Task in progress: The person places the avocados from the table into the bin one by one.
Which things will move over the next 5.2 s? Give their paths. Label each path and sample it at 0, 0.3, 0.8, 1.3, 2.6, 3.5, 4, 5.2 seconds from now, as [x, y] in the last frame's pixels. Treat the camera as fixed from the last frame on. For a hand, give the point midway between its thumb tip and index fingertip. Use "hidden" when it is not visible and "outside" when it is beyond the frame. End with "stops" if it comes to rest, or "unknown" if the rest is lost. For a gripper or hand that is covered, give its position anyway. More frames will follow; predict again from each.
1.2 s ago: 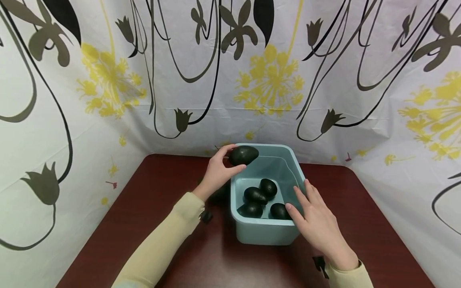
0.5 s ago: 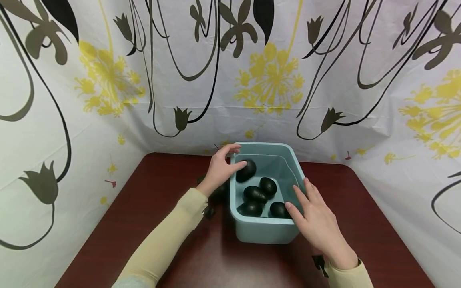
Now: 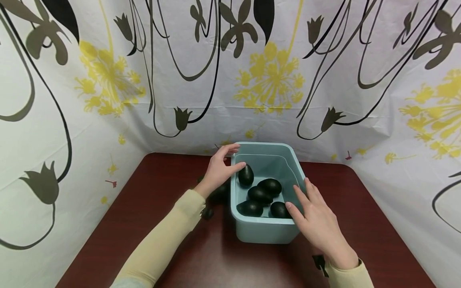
left hand: [246, 154] [242, 154] [231, 156] [218, 162] [213, 177] [214, 181] [214, 180] [213, 177]

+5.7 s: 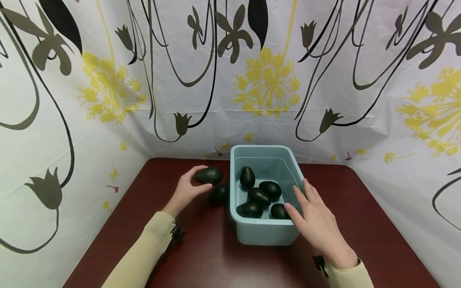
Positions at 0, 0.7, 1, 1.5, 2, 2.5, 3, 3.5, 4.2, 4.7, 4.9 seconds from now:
dark green avocado: [208, 176] [214, 169] [219, 167] [227, 164] [235, 161] [239, 163] [242, 165] [244, 169] [248, 197] stops
left hand: [213, 176] [219, 170] [223, 168] [232, 165] [239, 161] [243, 163] [247, 165] [247, 166] [243, 166] [237, 165] [233, 166]

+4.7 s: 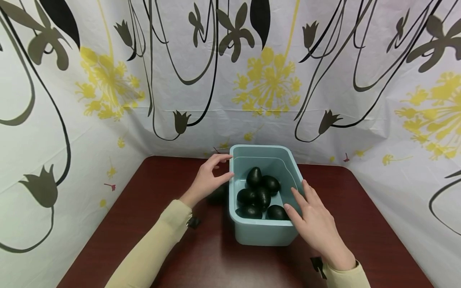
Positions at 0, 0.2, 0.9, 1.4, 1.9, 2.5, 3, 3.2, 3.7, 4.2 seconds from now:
dark green avocado: [218, 195] [218, 195] [218, 195] [218, 195] [218, 195] [219, 192] [218, 192] [218, 190] [214, 187] [211, 186]
left hand: [237, 165] [232, 166] [221, 171] [221, 180] [223, 188] [224, 193] [224, 193] [224, 190] [221, 187] [218, 186]

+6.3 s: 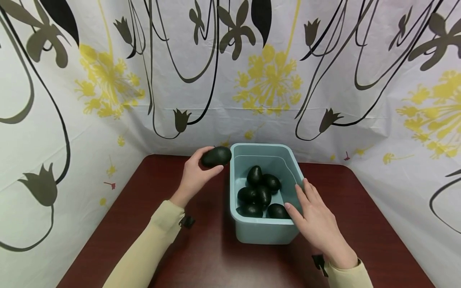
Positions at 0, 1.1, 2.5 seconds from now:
dark green avocado: [216, 157] [237, 157] [242, 179]
left hand: [222, 157] [243, 156] [243, 158]

